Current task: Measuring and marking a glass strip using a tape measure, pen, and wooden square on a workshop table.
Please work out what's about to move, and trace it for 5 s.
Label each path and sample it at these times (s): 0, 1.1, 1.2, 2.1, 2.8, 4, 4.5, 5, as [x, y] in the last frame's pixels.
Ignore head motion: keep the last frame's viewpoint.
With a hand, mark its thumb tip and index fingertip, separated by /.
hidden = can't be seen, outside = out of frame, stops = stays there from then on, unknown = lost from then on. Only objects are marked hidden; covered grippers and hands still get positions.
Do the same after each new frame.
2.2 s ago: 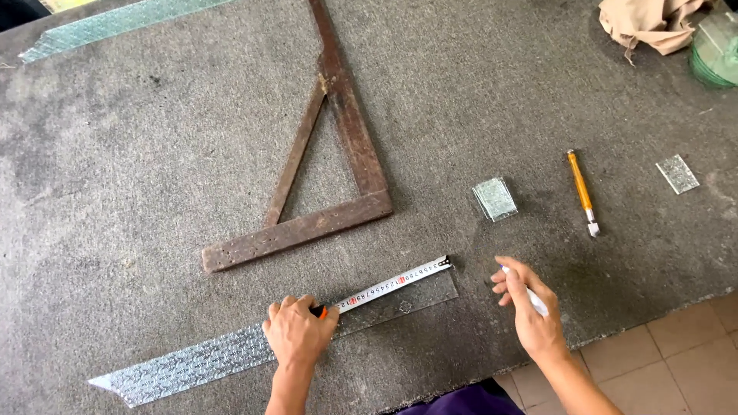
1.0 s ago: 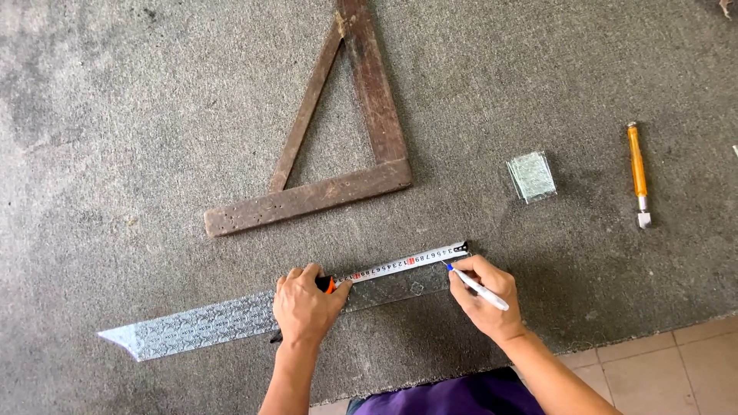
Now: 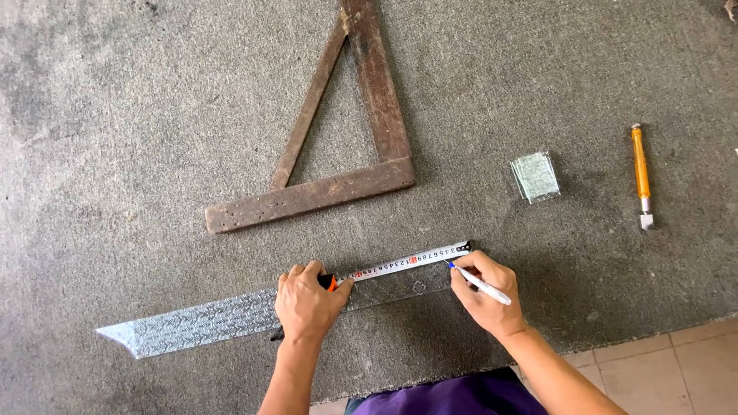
orange and black tape measure: [325, 282] [329, 308] [329, 308] [330, 308] [463, 325] [598, 288] [596, 273] [596, 273]
white marker pen with blue tip: [481, 285] [492, 333] [489, 329] [487, 324] [598, 257] [601, 194] stops
brown wooden square: [378, 98] [378, 98] [378, 98] [378, 98] [378, 98] [384, 175] [414, 211] [406, 210]
amber-handled glass cutter: [641, 173] [641, 173] [641, 173] [641, 173] [641, 173] [612, 289] [625, 302] [480, 309]
left hand: [352, 282]/[324, 280] [353, 306]/[330, 309] [354, 306]/[331, 310] [353, 307]/[330, 306] [490, 317]/[459, 318] [355, 297]/[334, 262] [393, 346]/[376, 310] [383, 338]/[366, 304]
right hand: [454, 272]/[458, 274] [463, 311]/[465, 308] [461, 307]/[462, 304] [460, 304]/[461, 303] [581, 257]/[591, 292] [574, 300]/[617, 279] [575, 301]/[574, 298] [444, 314]/[445, 314]

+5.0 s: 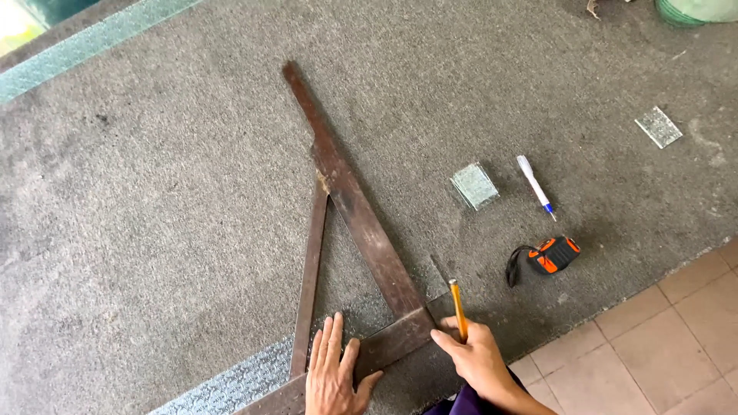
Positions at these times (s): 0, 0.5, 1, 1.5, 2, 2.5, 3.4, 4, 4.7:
brown wooden square: [371, 242] [368, 237] [370, 238] [370, 237] [374, 238] [376, 238] [377, 238] [376, 243] [307, 159]
amber-handled glass cutter: [460, 317] [459, 309] [512, 306] [500, 329] [502, 316] [452, 305] [436, 298] [491, 306] [469, 282]
long patterned glass strip: [271, 367] [271, 367] [271, 367] [271, 367] [271, 367] [271, 367] [271, 367] [271, 367] [286, 360]
left hand: [382, 370]/[357, 341] [385, 366]/[354, 335] [388, 365]/[351, 346] [387, 365]/[354, 344] [392, 366]/[348, 310] [396, 365]/[350, 307] [396, 366]/[352, 307] [389, 367]/[360, 332] [402, 340]/[359, 289]
right hand: [434, 331]/[437, 330] [433, 327]/[437, 328] [487, 300]/[472, 310] [469, 321]/[469, 321] [482, 309]/[482, 322] [435, 297]/[430, 283] [418, 284]/[430, 293] [469, 300]/[457, 303] [435, 291]/[455, 295]

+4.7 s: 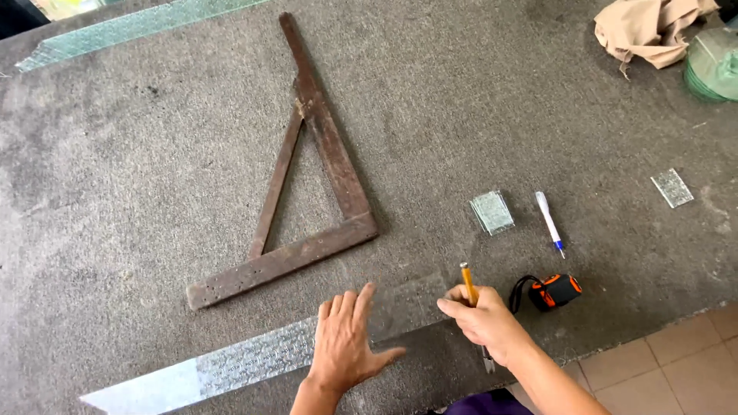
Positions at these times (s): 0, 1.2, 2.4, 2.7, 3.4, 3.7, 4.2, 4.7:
orange and black tape measure: [555, 292] [555, 292] [555, 292] [555, 292] [555, 301] [463, 382] outside [331, 366]
white marker pen with blue tip: [550, 222] [550, 222] [543, 202] [539, 198] [582, 299] [494, 366] [462, 407] [485, 320]
amber-handled glass cutter: [474, 302] [560, 210] [587, 203] stops
left hand: [402, 346]/[369, 290] [443, 334]/[411, 281] [475, 225]/[470, 225] [490, 217]/[473, 216] [471, 380]/[457, 329] [465, 410]/[459, 351] outside/[416, 414] [360, 358]/[338, 374]
right hand: [440, 306]/[459, 312] [532, 217]/[551, 232] [528, 194]/[520, 209] [527, 189]/[515, 204] [542, 314]/[561, 292] [467, 366]/[477, 359] [440, 412]/[447, 400] [459, 322]/[470, 316]

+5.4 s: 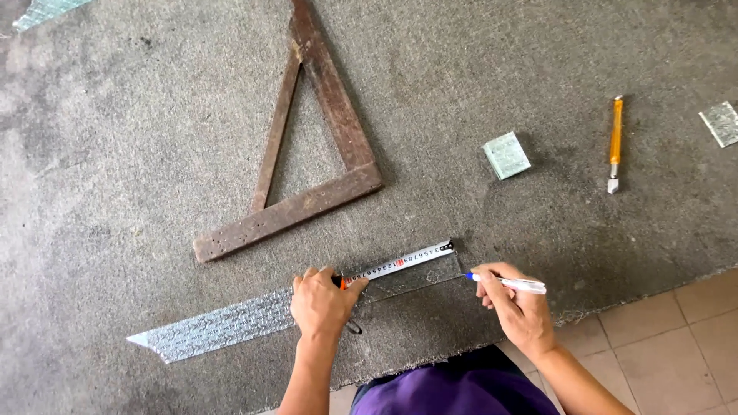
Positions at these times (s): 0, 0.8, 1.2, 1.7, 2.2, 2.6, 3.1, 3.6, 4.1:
orange and black tape measure: [337, 282] [342, 283] [342, 282] [342, 284] [347, 310] [349, 308] stops
white marker pen with blue tip: [507, 282] [460, 278] [461, 276] [472, 276] [510, 314] [477, 313] [469, 309] [468, 306] [499, 303]
left hand: [367, 280]/[332, 276] [363, 282]/[337, 275] [364, 282]/[338, 276] [366, 281]/[337, 274] [373, 306]/[348, 308] [373, 305]/[350, 309] [373, 302]/[348, 302] [373, 302]/[346, 294] [375, 298]/[357, 311]
right hand: [484, 276]/[471, 276] [443, 274]/[439, 268] [442, 272]/[438, 268] [449, 271]/[448, 267] [483, 305]/[480, 299] [453, 300]/[456, 301] [447, 298]/[450, 300] [446, 296]/[449, 298] [472, 291]/[473, 287]

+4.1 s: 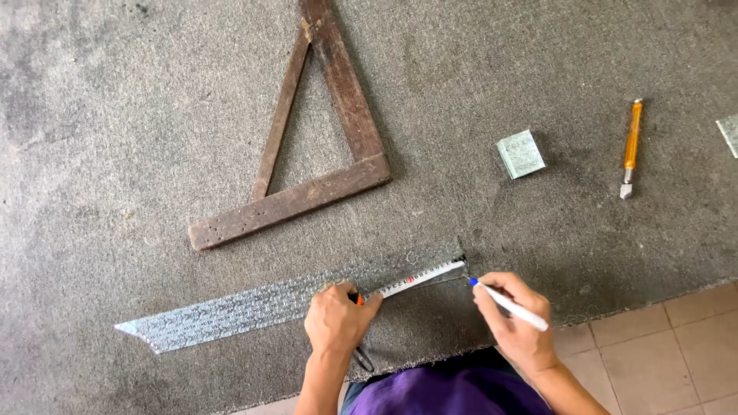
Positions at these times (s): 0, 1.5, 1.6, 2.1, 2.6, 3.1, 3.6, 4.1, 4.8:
orange and black tape measure: [353, 300] [564, 171] stops
white marker pen with blue tip: [510, 304] [579, 200] stops
brown wooden square: [348, 95] [372, 180] [381, 210] [393, 207] [393, 204] [390, 202] stops
amber-handled glass cutter: [632, 145] [538, 302] [499, 309] [467, 299] [464, 286] [519, 287] [502, 272] [455, 269] [440, 267]
left hand: [379, 292]/[359, 305] [356, 307]/[327, 273] [362, 339]/[336, 300] [369, 334]/[354, 302] [370, 329]/[354, 294] [381, 327]/[353, 275] [383, 328]/[356, 277] [383, 329]/[359, 267] [382, 329]/[359, 267]
right hand: [480, 290]/[481, 286] [509, 316]/[507, 314] [476, 325]/[478, 329] [438, 306]/[436, 305] [434, 300]/[437, 301] [494, 286]/[479, 293] [487, 269]/[485, 287] [453, 266]/[451, 258] [438, 255]/[447, 265]

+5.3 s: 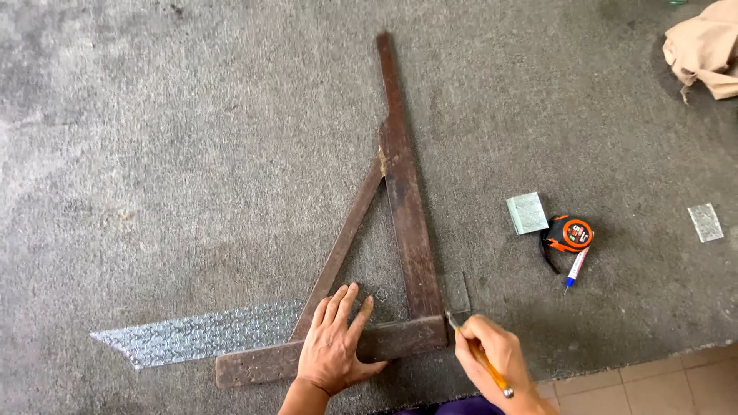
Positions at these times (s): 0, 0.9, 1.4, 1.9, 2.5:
brown wooden square: [411, 236] [377, 129] stops
amber-handled glass cutter: [481, 356] [482, 302] [486, 330] [498, 291] [492, 275]
long patterned glass strip: [283, 324] [293, 328] [305, 337] [282, 339] [278, 333]
left hand: [387, 361]/[371, 299] [418, 322]/[389, 244] [410, 346]/[391, 312] [401, 349]/[390, 304] [406, 357]/[368, 307]
right hand: [460, 331]/[472, 346] [451, 311]/[462, 317] [453, 345]/[464, 364] [475, 297]/[487, 319] [475, 285]/[497, 277]

